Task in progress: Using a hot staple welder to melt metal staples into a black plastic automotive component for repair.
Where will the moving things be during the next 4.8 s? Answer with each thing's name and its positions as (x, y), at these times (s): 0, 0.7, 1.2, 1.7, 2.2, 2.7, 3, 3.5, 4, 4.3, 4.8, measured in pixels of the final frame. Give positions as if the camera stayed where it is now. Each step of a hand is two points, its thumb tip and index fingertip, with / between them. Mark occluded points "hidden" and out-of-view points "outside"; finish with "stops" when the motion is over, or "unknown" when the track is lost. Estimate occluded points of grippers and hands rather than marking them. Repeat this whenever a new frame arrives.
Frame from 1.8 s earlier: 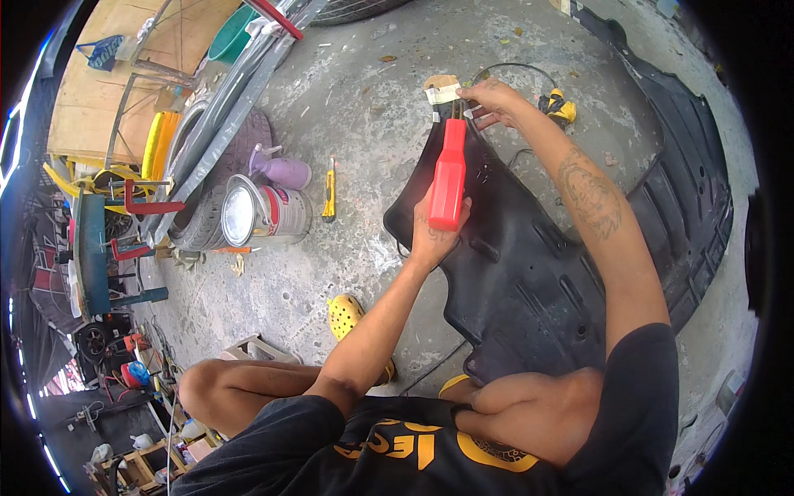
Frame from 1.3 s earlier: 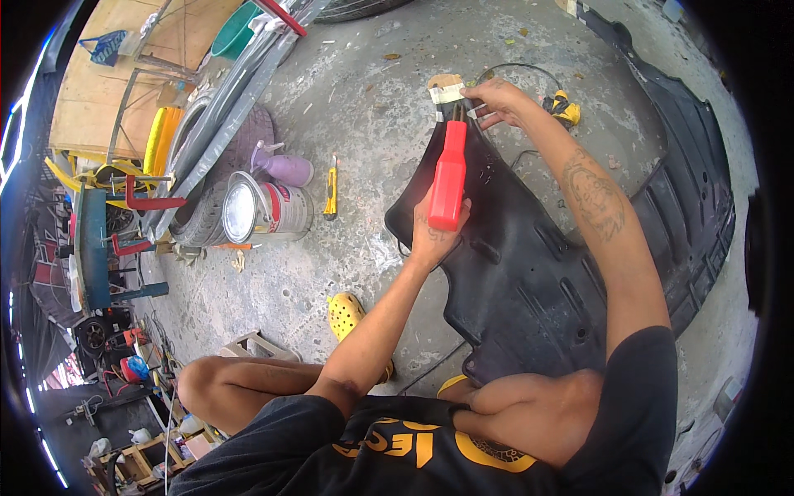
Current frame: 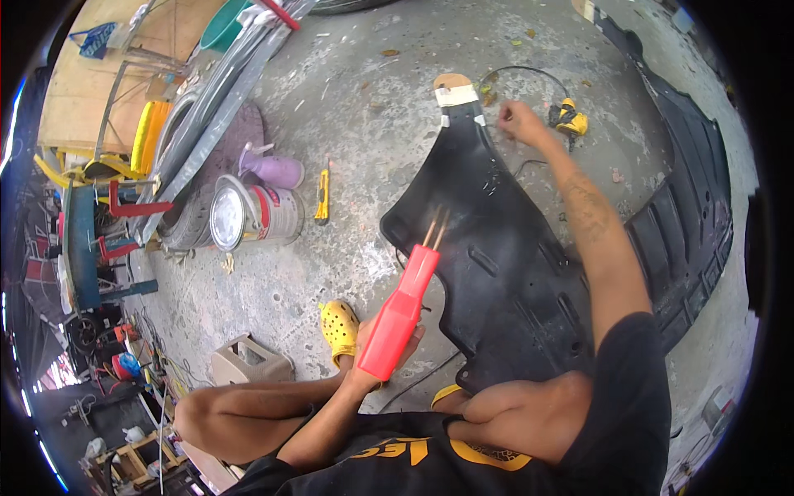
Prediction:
red hot staple welder gun: (401, 308) (395, 285) (355, 310) (353, 312) (348, 311) (342, 320) (348, 319) (361, 319) (438, 247) (455, 201) (443, 197)
small metal staple: hidden (476, 152) (443, 180) (438, 186) (433, 193) (428, 211) (440, 215) (441, 213) (477, 139) hidden hidden
left hand: (418, 328)/(414, 315) (422, 316)/(419, 310) (391, 343)/(391, 337) (387, 347)/(385, 343) (384, 347)/(381, 345) (384, 357)/(380, 352) (385, 349)/(382, 346) (394, 337)/(390, 325) (453, 281)/(450, 264) (469, 232)/(463, 220) (462, 226)/(454, 215)
right hand: (499, 122)/(502, 120) (495, 157)/(488, 149) (476, 192)/(466, 182) unknown

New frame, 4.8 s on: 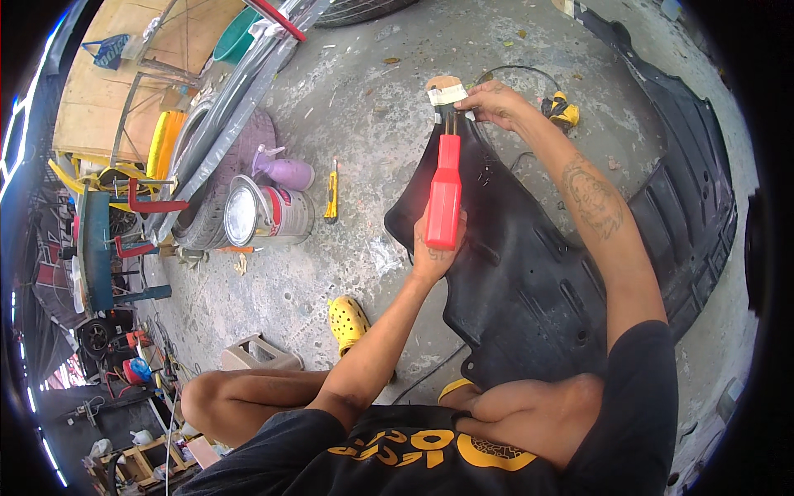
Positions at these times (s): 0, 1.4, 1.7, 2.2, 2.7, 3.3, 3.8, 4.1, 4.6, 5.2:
red hot staple welder gun: (444, 190) (459, 178) (461, 179) (464, 180) (471, 180) (472, 179) (478, 177) (481, 176) stops
left hand: (463, 216)/(455, 206) (477, 202)/(468, 192) (480, 202)/(473, 197) (482, 207)/(474, 191) (488, 208)/(479, 190) (491, 206)/(480, 184) (498, 204)/(485, 192) (499, 204)/(487, 188) stops
right hand: (455, 105)/(458, 99) (462, 95)/(462, 100) (465, 96)/(465, 100) (465, 97)/(465, 100) (462, 93)/(463, 99) (466, 93)/(467, 98) (468, 91)/(468, 96) stops

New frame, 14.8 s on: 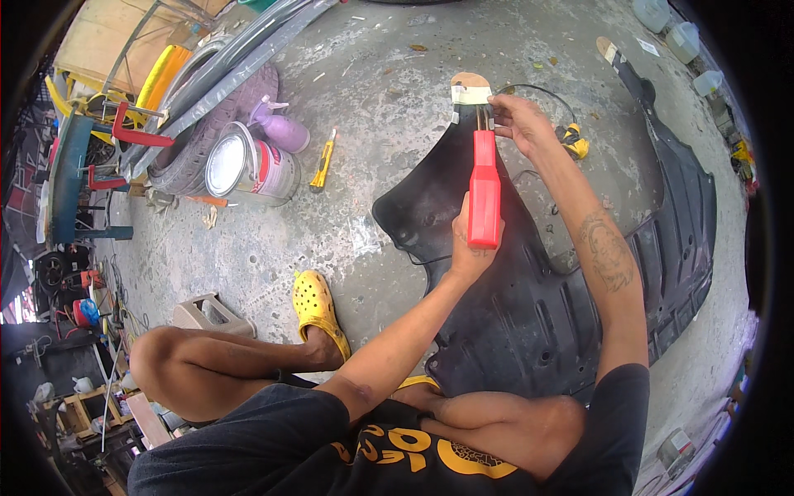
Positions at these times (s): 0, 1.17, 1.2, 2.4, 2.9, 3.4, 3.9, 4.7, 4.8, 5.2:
red hot staple welder gun: (484, 187) (485, 188) (486, 188) (487, 188) (486, 187) (486, 187) (484, 188) (375, 206) (324, 199) (220, 169)
left hand: (499, 216)/(490, 200) (500, 217)/(491, 201) (500, 217)/(491, 201) (502, 218)/(491, 204) (500, 217)/(489, 204) (501, 218)/(489, 205) (500, 217)/(487, 206) (410, 231)/(399, 205) (365, 225)/(356, 199) (206, 209)/(209, 170)
right hand: (491, 97)/(490, 102) (490, 97)/(489, 102) (490, 97)/(490, 101) (490, 97)/(491, 101) (490, 97)/(490, 102) (489, 97)/(490, 100) (491, 97)/(489, 102) (490, 99)/(487, 104) (498, 100)/(492, 106) (554, 116)/(553, 123)

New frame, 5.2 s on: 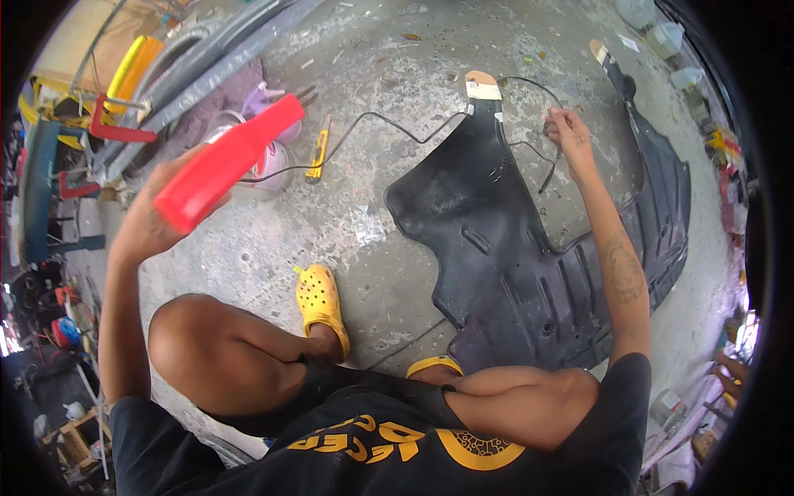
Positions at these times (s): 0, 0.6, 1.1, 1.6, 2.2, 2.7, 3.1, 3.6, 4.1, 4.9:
red hot staple welder gun: (230, 161) (337, 175) (334, 179) stops
small clear plastic bag of staples: (368, 226) (368, 226) (368, 226) (378, 239) (338, 228) (333, 217) (338, 222) (336, 225) stops
left hand: (215, 208)/(216, 163) (329, 196)/(327, 171) (323, 202)/(324, 177) (369, 243)/(371, 232) (341, 224)/(336, 228) (327, 204)/(333, 204) (329, 219)/(335, 208) (328, 221)/(328, 215) (325, 216)/(329, 208) (327, 224)/(326, 212)
right hand: (549, 109)/(545, 114) (384, 257)/(390, 245) (369, 247)/(380, 230) (382, 251)/(377, 240) (354, 231)/(351, 225) (345, 224)/(339, 219) (351, 225)/(343, 223) (346, 233)/(345, 226) (341, 232)/(342, 226) (339, 232)/(336, 227)

